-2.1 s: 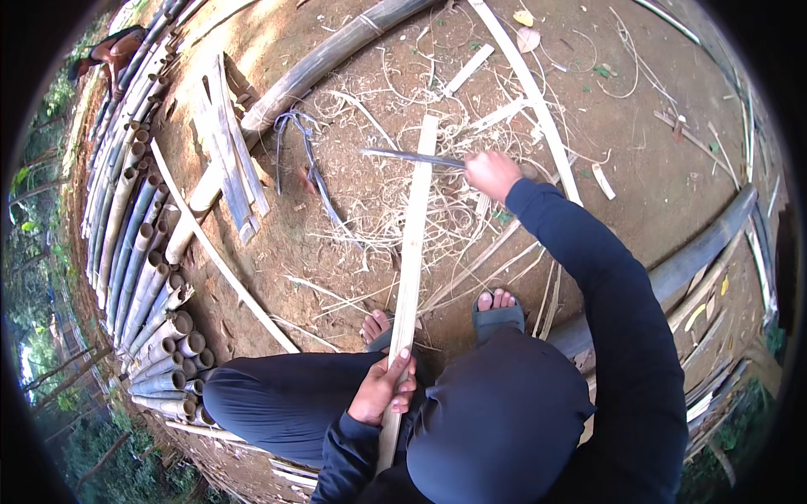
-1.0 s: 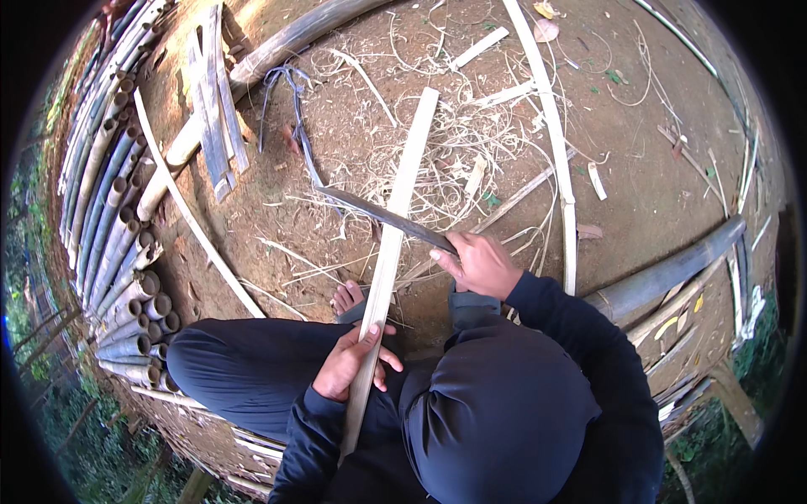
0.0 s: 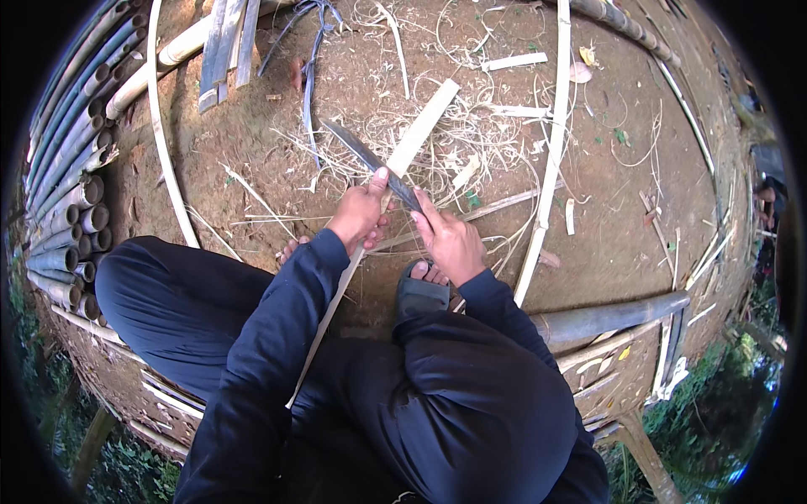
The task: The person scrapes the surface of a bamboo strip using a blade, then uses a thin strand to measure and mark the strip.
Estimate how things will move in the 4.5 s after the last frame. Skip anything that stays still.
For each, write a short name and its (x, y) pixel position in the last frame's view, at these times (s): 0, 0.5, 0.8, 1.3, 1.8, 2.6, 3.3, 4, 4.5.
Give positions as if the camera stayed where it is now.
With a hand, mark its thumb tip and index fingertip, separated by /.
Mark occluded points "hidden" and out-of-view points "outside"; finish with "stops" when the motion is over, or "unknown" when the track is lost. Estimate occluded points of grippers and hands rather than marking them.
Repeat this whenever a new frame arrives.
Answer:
machete: (382, 171) (387, 167) (422, 114) (435, 98) (445, 95) (446, 106) (445, 110) (457, 164) (457, 164)
shorter bamboo strip: (373, 214) (375, 221) (378, 222) (378, 225) (378, 219) (365, 209) (290, 224) (199, 75) (361, 74)
left hand: (383, 167)/(388, 206) (384, 179)/(386, 209) (392, 180)/(392, 210) (391, 182)/(392, 212) (388, 184)/(391, 211) (371, 176)/(366, 206) (297, 212)/(294, 248) outside (264, 31)/(277, 61)
right hand: (412, 218)/(419, 189) (422, 204)/(433, 179) (443, 153)/(449, 139) (451, 127)/(459, 124) (455, 128)/(464, 131) (444, 136)/(450, 147) (448, 140)/(459, 142) (311, 235)/(283, 242) (312, 196)/(303, 195)

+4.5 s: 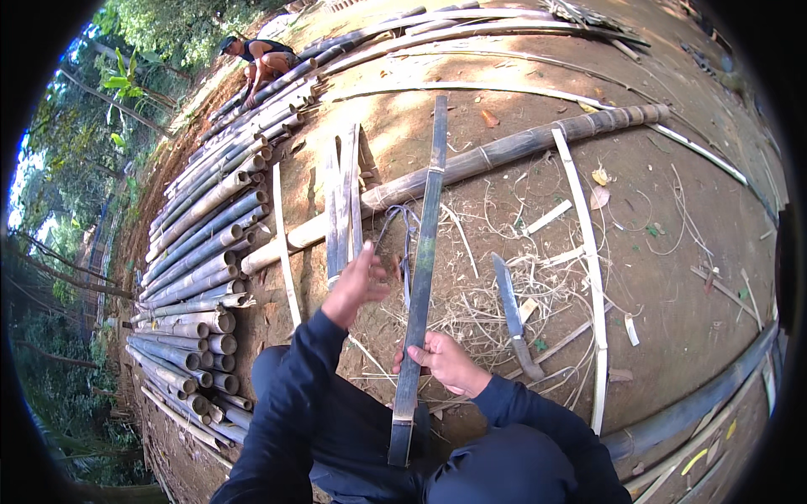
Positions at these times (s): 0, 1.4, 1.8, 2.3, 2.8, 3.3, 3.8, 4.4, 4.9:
shorter bamboo strip: (424, 271) (408, 241) (355, 202) (360, 196) (351, 207) stops
longer bamboo strip: (593, 262) (590, 251) (583, 248) (588, 252) (491, 219) (466, 246) (488, 209) (346, 237) (288, 202)
left hand: (368, 244)/(378, 262) (409, 262)/(419, 276) (361, 219)/(369, 229) (373, 236)/(353, 233) (437, 196)/(440, 210) (451, 231)/(440, 246) (422, 195)/(404, 184) (220, 159)/(259, 172) (175, 166)/(228, 186)
right hand: (408, 349)/(402, 349) (588, 380)/(592, 385) (577, 384)/(568, 396) (571, 392)/(573, 405) (545, 385)/(554, 392) (537, 384)/(552, 383) (561, 374)/(565, 378) (491, 350)/(509, 330) (517, 358)/(531, 345)

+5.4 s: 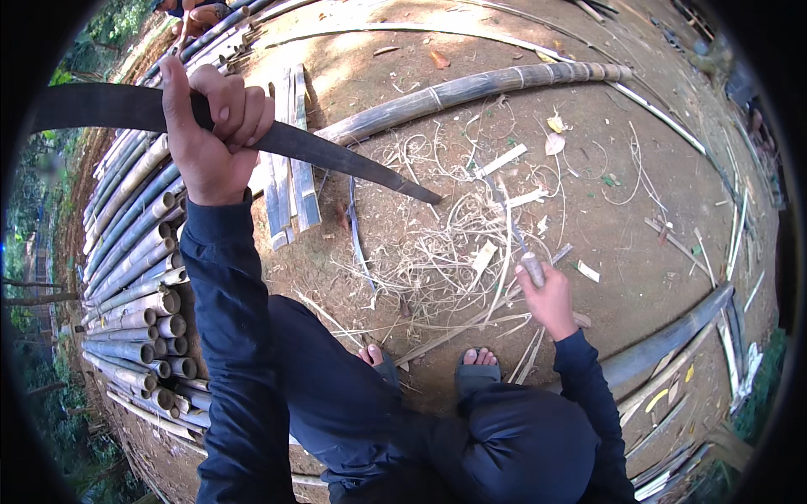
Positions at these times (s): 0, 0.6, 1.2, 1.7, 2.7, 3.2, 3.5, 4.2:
machete: (518, 236) (613, 76) (404, 249) (360, 235) (460, 255) (472, 262) stops
longer bamboo strip: (258, 132) (242, 159) (269, 246) (264, 231) (247, 200) (248, 154) (265, 99) (486, 240)
left hand: (161, 70)/(210, 119) (134, 120)/(195, 162) (115, 268)/(191, 291) (102, 251)/(178, 272) (117, 175)/(167, 207) (123, 80)/(180, 129) (157, 11)/(264, 6) (436, 340)/(433, 352)
right hand: (527, 271)/(532, 276) (592, 75)/(587, 104) (405, 301)/(410, 308) (375, 296)/(381, 301) (468, 289)/(479, 295) (402, 213)/(411, 164) (378, 233)/(387, 227) (487, 201)/(493, 226)

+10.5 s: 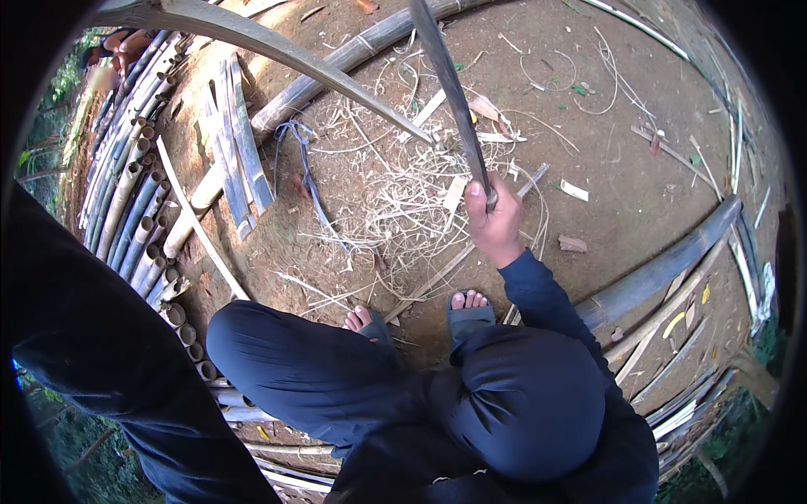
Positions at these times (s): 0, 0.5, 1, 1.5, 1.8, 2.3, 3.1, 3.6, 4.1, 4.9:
machete: (456, 101) (462, 118) (488, 171) (467, 178) (440, 189) (458, 184) (479, 175) (440, 187) (483, 179) (484, 183)
longer bamboo strip: hidden hidden (237, 145) (199, 234) (232, 236) (207, 255) (242, 244) (256, 245) (260, 234) (235, 269)
right hand: (468, 182)/(475, 189) (469, 185)/(477, 201) (488, 207)/(494, 220) (485, 215)/(493, 221) (461, 229)/(472, 230) (475, 226)/(483, 233) (484, 220)/(489, 228) (465, 220)/(477, 229) (484, 212)/(493, 220) (481, 219)/(490, 239)

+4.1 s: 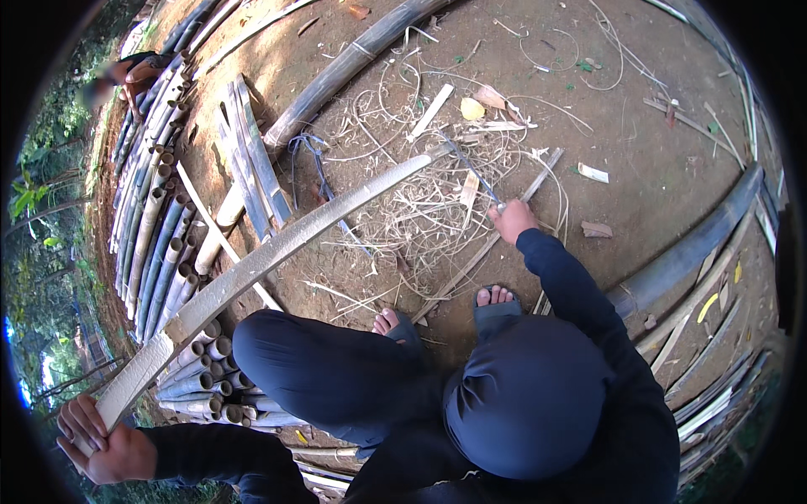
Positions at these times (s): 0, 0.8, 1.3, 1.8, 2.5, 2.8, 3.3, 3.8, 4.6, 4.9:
machete: (477, 175) (479, 179) (451, 211) (451, 211) (451, 211) (451, 211) (414, 225) (268, 315) (260, 301) (302, 307)
longer bamboo strip: (265, 258) (253, 292) (277, 216) (345, 79) (479, 159) (471, 168) (459, 177) (461, 172) (475, 181) (475, 182)
left hand: (64, 434)/(76, 440) (76, 450)/(68, 452) unknown
right hand: (489, 207)/(501, 214) (488, 214)/(501, 234) (404, 231)/(404, 193) (422, 225)/(418, 240) (488, 169)/(446, 184) (489, 246)/(506, 227) (510, 238)/(523, 237) (497, 294)/(498, 276) (475, 277)/(495, 266) (471, 305)/(494, 281)

